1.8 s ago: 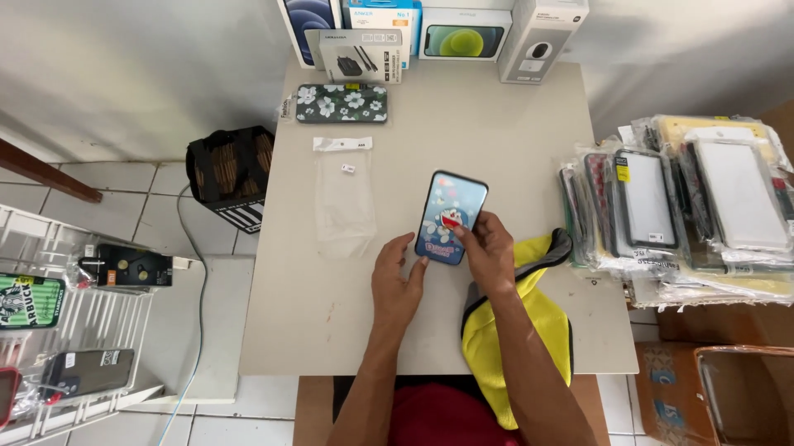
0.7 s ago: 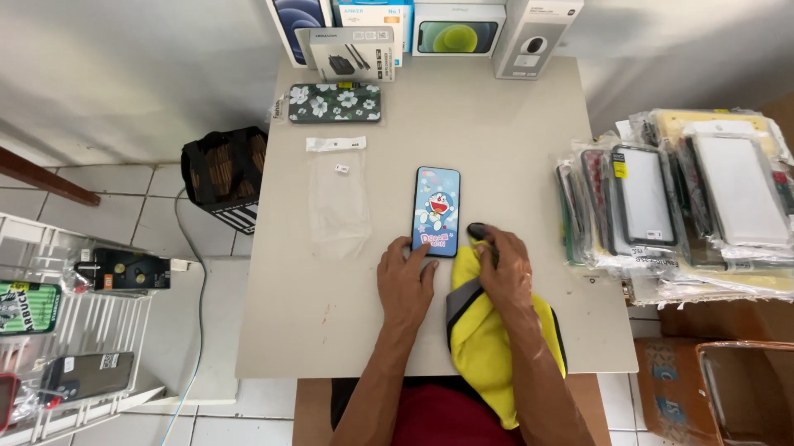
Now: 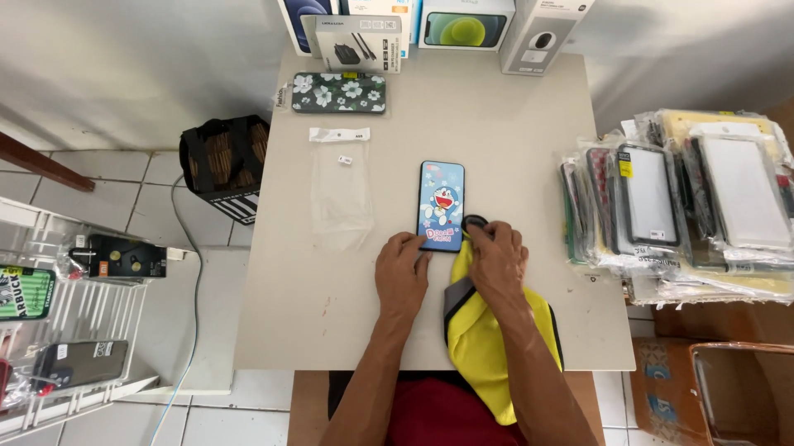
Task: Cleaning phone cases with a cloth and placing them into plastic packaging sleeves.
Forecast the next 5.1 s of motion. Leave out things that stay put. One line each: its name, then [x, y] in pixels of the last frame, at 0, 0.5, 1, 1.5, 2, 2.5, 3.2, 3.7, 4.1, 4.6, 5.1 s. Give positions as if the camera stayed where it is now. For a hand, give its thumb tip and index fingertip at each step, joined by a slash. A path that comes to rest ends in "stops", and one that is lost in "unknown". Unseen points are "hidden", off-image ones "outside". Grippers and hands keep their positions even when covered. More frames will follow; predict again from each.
yellow cloth with dark trim: [499, 322] [501, 309] [498, 285] [495, 279] [491, 281] [496, 285] [512, 317] [527, 334] [525, 325] [500, 282] [500, 277]
left hand: [427, 252]/[425, 239] [428, 249]/[424, 238] [436, 252]/[426, 240] [438, 253]/[427, 239] [438, 252]/[428, 240] [438, 255]/[426, 240] [429, 256]/[411, 207] [428, 255]/[432, 233] [435, 254]/[433, 236] stops
right hand: [477, 249]/[469, 234] [468, 208]/[458, 198] [451, 176]/[449, 170] [452, 164]/[452, 164] [436, 180]/[431, 177] [434, 176]/[429, 173] [429, 233]/[415, 224] [437, 254]/[435, 249] [453, 223]/[449, 220] [448, 170]/[451, 164] [424, 173]/[422, 172]

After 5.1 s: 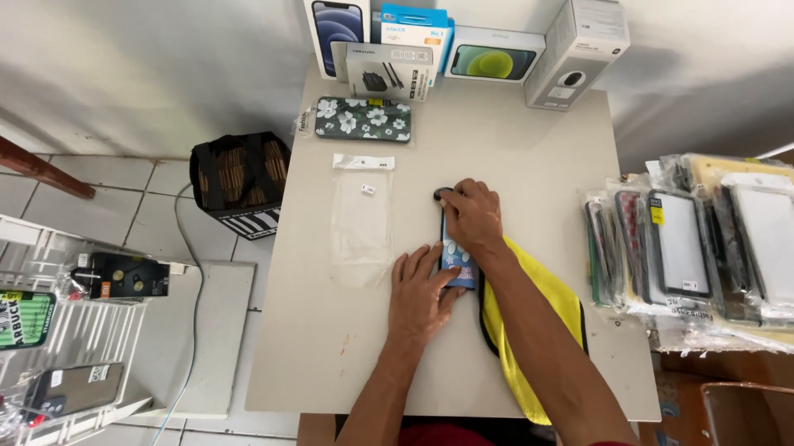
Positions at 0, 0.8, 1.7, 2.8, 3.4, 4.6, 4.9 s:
yellow cloth with dark trim: [527, 317] [565, 353] [567, 372] [552, 361] [549, 354] [514, 329] [518, 348]
left hand: [462, 290]/[457, 270] [462, 288]/[458, 270] [456, 293]/[443, 245] [452, 292]/[430, 236] [447, 279]/[433, 244] [459, 289]/[450, 263] [458, 289]/[448, 262]
right hand: [445, 200]/[442, 198] [480, 250]/[471, 243] [479, 275]/[470, 266] [450, 266]/[441, 267] [452, 252]/[443, 253] [472, 197]/[470, 193] [484, 220]/[485, 213]

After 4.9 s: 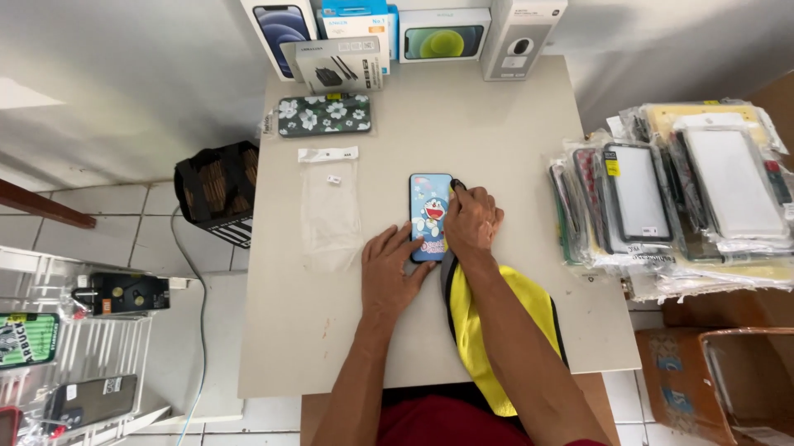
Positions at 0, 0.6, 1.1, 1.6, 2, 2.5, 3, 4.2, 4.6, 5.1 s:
yellow cloth with dark trim: [501, 316] [515, 353] [505, 359] [511, 354] [503, 300] [522, 314] [530, 340] [500, 295] [502, 296] [504, 310]
left hand: [433, 265]/[422, 241] [433, 262]/[421, 238] [406, 261]/[416, 233] [421, 252]/[419, 238] [420, 254]/[417, 239] [431, 262]/[414, 232] [431, 268]/[402, 221] [434, 265]/[408, 223] [434, 266]/[414, 230] [435, 265]/[419, 237]
right hand: [454, 196]/[456, 189] [449, 246]/[450, 234] [429, 265]/[414, 262] [453, 256]/[443, 253] [448, 191]/[440, 187] [445, 216]/[435, 210] [433, 255]/[425, 257] [426, 189]/[418, 183] [430, 176]/[430, 171] [457, 192]/[458, 188]

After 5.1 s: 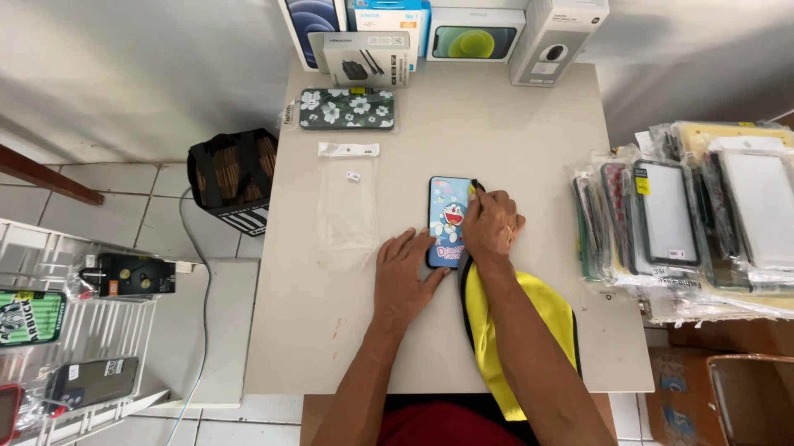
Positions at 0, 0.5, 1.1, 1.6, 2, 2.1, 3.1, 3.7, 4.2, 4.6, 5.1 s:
blue Doraemon phone case: [450, 223] [451, 224] [448, 228] [461, 214] [477, 212] stops
yellow cloth with dark trim: [515, 320] [529, 360] [501, 374] [520, 371] [530, 366] [528, 365] [522, 368] [515, 377] [527, 387] [532, 359] [517, 369]
left hand: [449, 270]/[434, 240] [448, 269]/[434, 242] [479, 189]/[478, 176] [450, 186]/[443, 182] [457, 245]/[444, 209] [455, 250]/[442, 214] [450, 250]/[449, 220] [448, 252]/[448, 222] [456, 253]/[445, 223] stops
right hand: [475, 197]/[476, 192] [473, 240]/[474, 236] [400, 288]/[400, 279] [470, 272]/[468, 251] [500, 246]/[502, 230] [502, 245]/[504, 228] [478, 245]/[489, 232] [453, 270]/[458, 249] [464, 283]/[459, 271] [522, 233]/[524, 217] [464, 259]/[472, 238]

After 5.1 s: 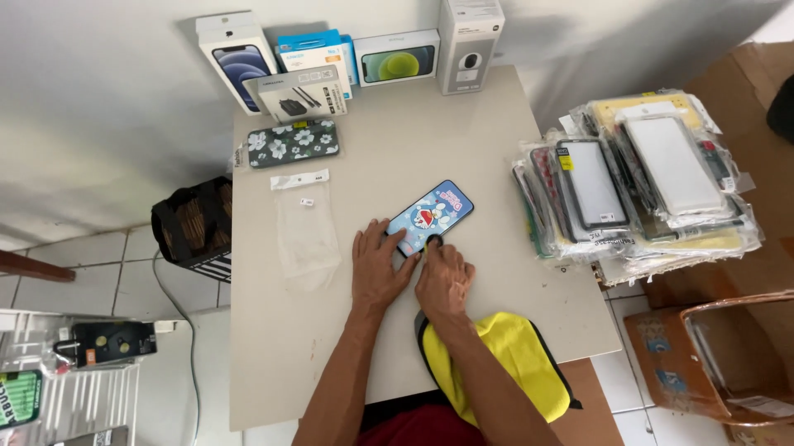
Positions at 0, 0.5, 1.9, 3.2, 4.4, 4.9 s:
blue Doraemon phone case: [429, 218] [433, 219] [384, 265] [388, 265] stops
yellow cloth with dark trim: [496, 357] [507, 362] [506, 358] [470, 314] [487, 365] [478, 363]
left hand: [418, 254]/[404, 232] [437, 251]/[402, 209] [427, 307]/[421, 294] [418, 302]/[379, 269] [420, 304]/[372, 271] [415, 223]/[415, 238]
right hand: [428, 262]/[431, 241] [517, 275]/[515, 261] [515, 274]/[512, 256] [392, 212]/[386, 214] [425, 282]/[420, 278] [362, 333]/[355, 323]

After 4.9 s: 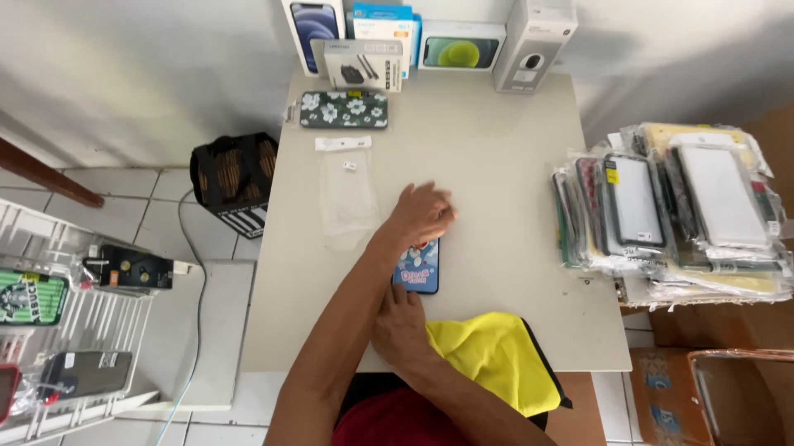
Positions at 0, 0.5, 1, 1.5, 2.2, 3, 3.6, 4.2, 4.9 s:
blue Doraemon phone case: [417, 250] [465, 222] [463, 223] [462, 220] [460, 219] [463, 220] [453, 227] [439, 216] [440, 214]
yellow cloth with dark trim: [488, 357] [498, 357] [495, 356] [499, 332] [511, 318] [509, 317] [515, 332] [498, 331] [501, 308]
left hand: [451, 210]/[446, 226] [444, 234]/[438, 210] [440, 255]/[436, 225] [440, 252]/[423, 209] [441, 251]/[419, 204] [438, 248]/[424, 206] [456, 225]/[459, 222] [422, 236]/[414, 211] [478, 289]/[455, 248]
right hand: [379, 306]/[374, 295] [499, 259]/[491, 248] [471, 255]/[481, 238] [476, 217]/[476, 205] [490, 207]/[487, 197] [487, 219]/[509, 197] [460, 257]/[455, 242] [531, 218]/[530, 205] [471, 185]/[467, 181]

